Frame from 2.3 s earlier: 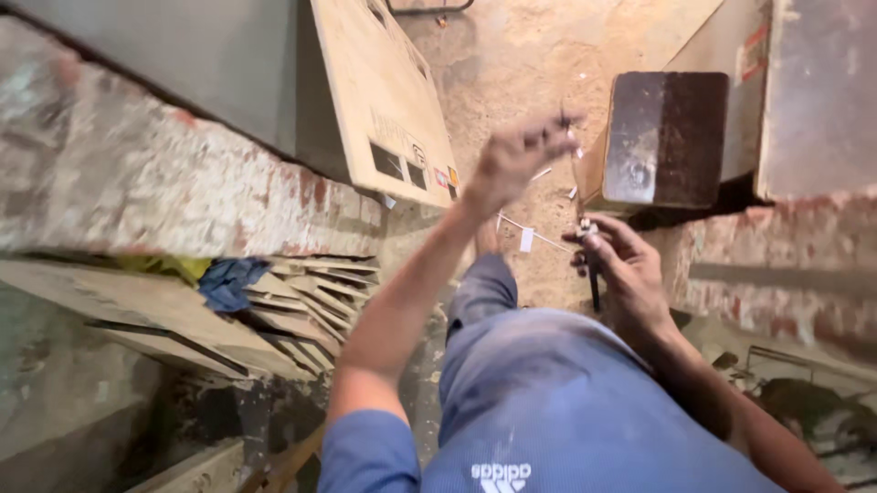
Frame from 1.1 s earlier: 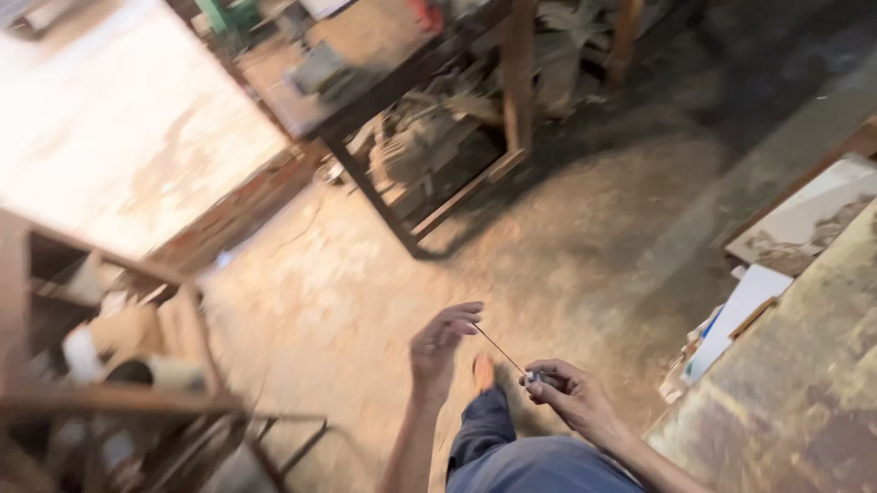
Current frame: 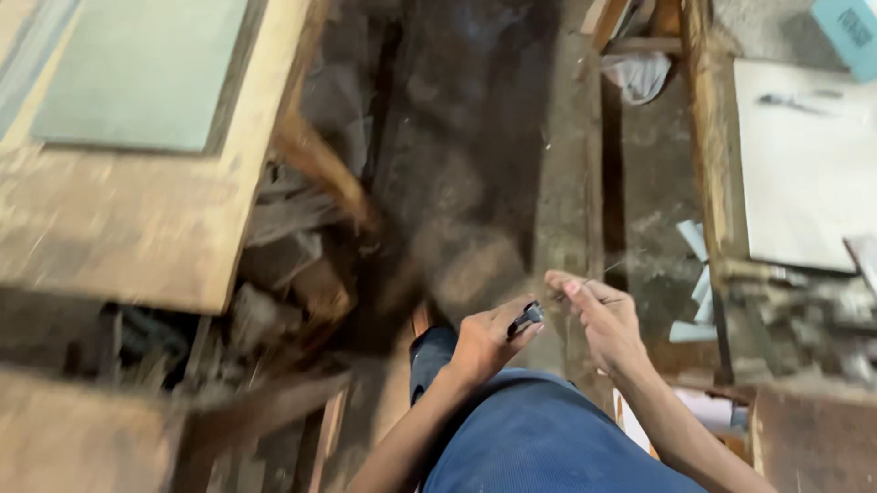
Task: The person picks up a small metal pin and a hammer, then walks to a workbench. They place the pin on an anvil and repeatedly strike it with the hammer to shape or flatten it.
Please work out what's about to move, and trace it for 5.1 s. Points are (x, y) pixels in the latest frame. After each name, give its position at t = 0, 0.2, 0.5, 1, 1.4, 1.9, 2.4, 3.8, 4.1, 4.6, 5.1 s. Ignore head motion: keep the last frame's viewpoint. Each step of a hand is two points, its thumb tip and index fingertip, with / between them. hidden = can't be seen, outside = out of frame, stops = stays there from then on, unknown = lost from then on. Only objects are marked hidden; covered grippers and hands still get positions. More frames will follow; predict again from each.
small metal hand vise with thin wire pin: (528, 316) (516, 193) (546, 50) outside outside outside outside outside stops
left hand: (539, 330)/(530, 299) (517, 208)/(520, 177) (546, 57)/(557, 30) outside outside outside outside outside stops
right hand: (574, 285)/(555, 284) (590, 153)/(573, 155) (643, 30)/(625, 34) outside outside outside outside outside outside outside outside

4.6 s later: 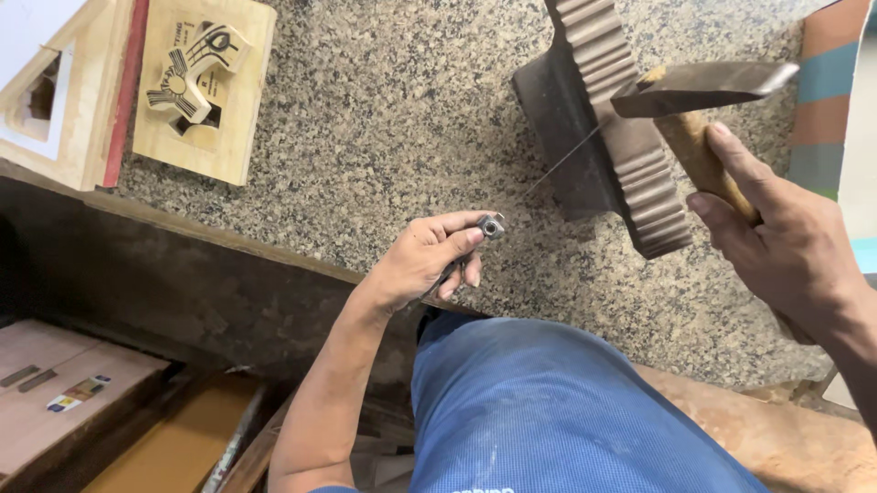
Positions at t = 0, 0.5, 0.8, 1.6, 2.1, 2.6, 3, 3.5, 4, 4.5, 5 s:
small metal hand vise with thin wire pin: (491, 226) (495, 222) (512, 247) (518, 287) (520, 182) (517, 181) (516, 184) (524, 179) (539, 164) (552, 154) (572, 141)
wooden-handled hammer: (700, 157) (718, 153) (715, 185) (692, 195) (721, 190) (721, 156) (710, 163) (701, 168) stops
left hand: (476, 232)/(498, 220) (480, 228)/(501, 214) (510, 269)/(515, 223) (513, 295)/(522, 262) (513, 202)/(511, 165) (506, 202)/(502, 165) (508, 202)/(506, 163) (518, 193)/(513, 158) (531, 181)/(529, 144) (544, 172)/(541, 136) (561, 161)/(559, 124)
right hand: (692, 211)/(712, 129) (715, 197)/(734, 122) (718, 183)/(716, 153) (840, 169)/(819, 179) (707, 228)/(695, 188) (727, 233)/(743, 159) (718, 240)/(735, 168) (715, 245)/(735, 171) stops

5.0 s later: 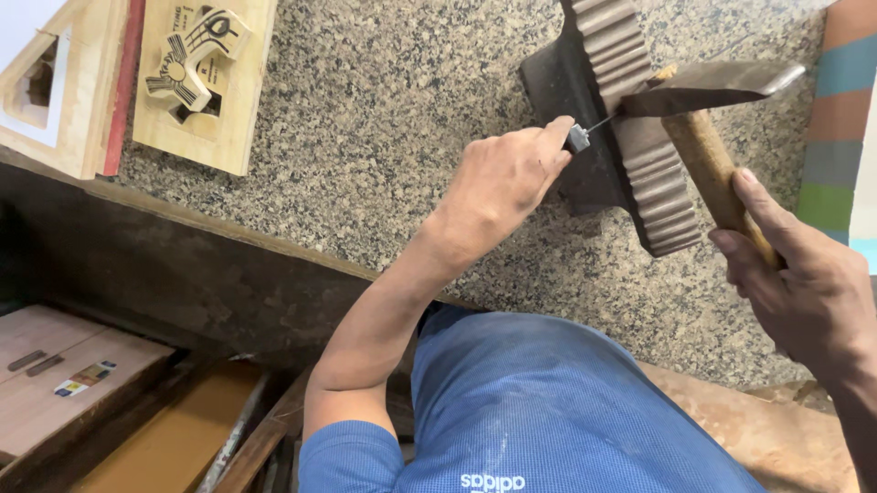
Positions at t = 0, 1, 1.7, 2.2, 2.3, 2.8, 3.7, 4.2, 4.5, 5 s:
small metal hand vise with thin wire pin: (577, 138) (603, 127) (514, 179) (521, 174) (529, 170) (550, 159) (575, 149) (590, 135) (596, 133) (582, 168)
wooden-handled hammer: (711, 167) (701, 174) (737, 145) (717, 155) (716, 156) (720, 162) (708, 171) (699, 173) (698, 177) (758, 176)
left hand: (565, 159)/(564, 121) (587, 143)/(587, 109) (495, 183)/(518, 181) (502, 177)/(524, 177) (506, 177)/(527, 177) (527, 165)/(549, 164) (555, 150)/(576, 150) (568, 138)/(589, 142) (574, 132)/(593, 137) (579, 180)/(588, 142)
right hand: (716, 249)/(740, 177) (709, 250)/(732, 179) (759, 225)/(771, 156) (743, 234)/(749, 168) (741, 236)/(749, 171) (744, 239)/(753, 177) (734, 249)/(747, 183) (726, 250)/(735, 186) (715, 250)/(725, 182) (752, 210)/(749, 193)

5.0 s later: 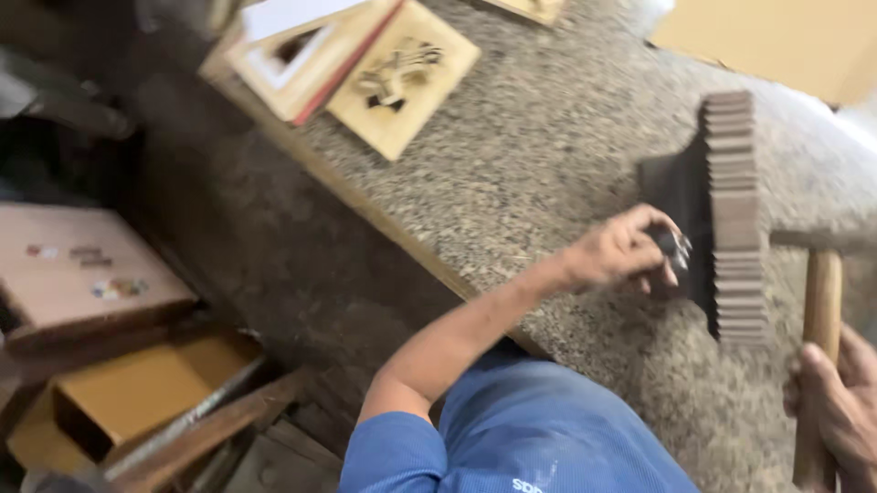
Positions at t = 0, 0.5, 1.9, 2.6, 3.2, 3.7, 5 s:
small metal hand vise with thin wire pin: (674, 246) (778, 385) (739, 389) (753, 373) (784, 391) (794, 373) (650, 327)
wooden-handled hammer: (821, 322) (782, 338) (782, 323) stops
left hand: (670, 253)/(684, 229) (763, 415)/(769, 363) (771, 310)/(753, 313) (804, 257)/(777, 261) (829, 270)/(842, 259) (808, 326)/(822, 311) (642, 333)/(653, 300)
right hand: (809, 348)/(809, 336) (784, 390)/(808, 346) (728, 386)/(713, 355) (742, 366)/(720, 341) (745, 374)/(816, 352) (747, 359)/(825, 324) (699, 347)/(717, 312)

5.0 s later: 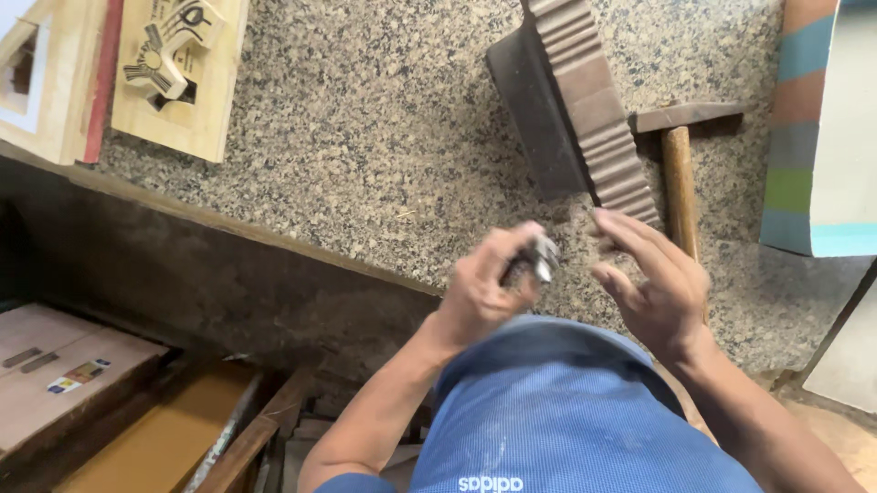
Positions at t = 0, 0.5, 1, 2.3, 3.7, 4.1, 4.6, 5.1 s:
small metal hand vise with thin wire pin: (540, 255) (519, 173) (579, 160) (591, 162) (587, 162) (584, 163) (579, 164) (572, 169)
wooden-handled hammer: (681, 188) (681, 188) (744, 261) (706, 234) (693, 238) (706, 237) (710, 241) (717, 242)
left hand: (536, 262)/(532, 225) (528, 185)/(512, 145) (572, 188)/(565, 141) (573, 181)/(571, 137) (566, 182)/(568, 140) (563, 183)/(562, 140) (555, 181)/(559, 142) (549, 191)/(551, 148)
right hand: (593, 259)/(602, 213) (645, 171)/(648, 144) (727, 299)/(740, 262) (721, 283)/(732, 223) (708, 289)/(720, 231) (712, 286)/(725, 230) (714, 289)/(722, 232) (719, 289)/(738, 232)

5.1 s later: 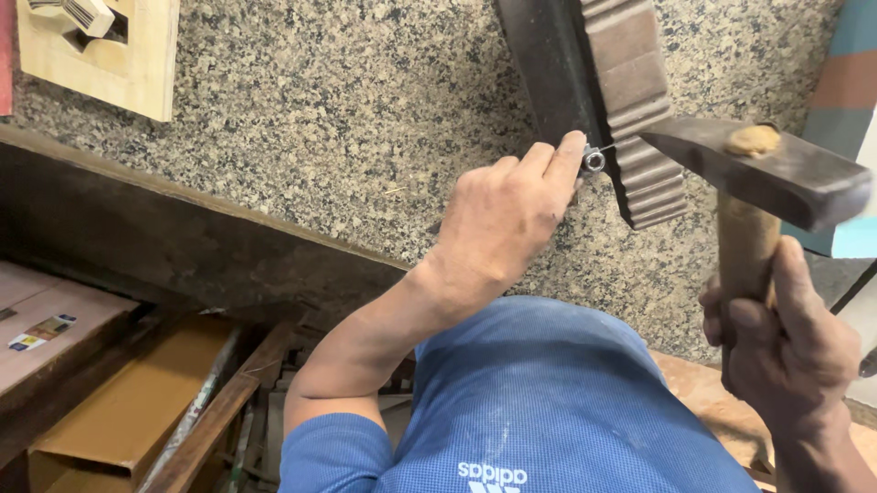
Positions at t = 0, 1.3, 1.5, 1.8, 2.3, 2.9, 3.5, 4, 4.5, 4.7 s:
small metal hand vise with thin wire pin: (593, 159) (569, 172) (565, 175) (553, 177) (543, 178) (535, 187) (526, 192) (513, 187) stops
wooden-handled hammer: (747, 249) (754, 256) (736, 244) (728, 238) (762, 251) (750, 246) (742, 239) (766, 237) (748, 245) (769, 256)
left hand: (564, 183)/(570, 132) (528, 196)/(547, 144) (526, 196)/(540, 146) (517, 198)/(534, 148) (525, 203)/(527, 151) (519, 212)/(520, 159) (509, 217)/(509, 162) (474, 206)/(504, 160) stops
right hand: (740, 299)/(774, 242) (736, 294)/(770, 233) (732, 296)/(764, 238) (732, 294)/(768, 241) (748, 293)/(785, 241) (742, 294)/(784, 243) (738, 288)/(775, 231) (763, 292)/(810, 236) (744, 289)/(781, 236) (748, 290)/(773, 237)

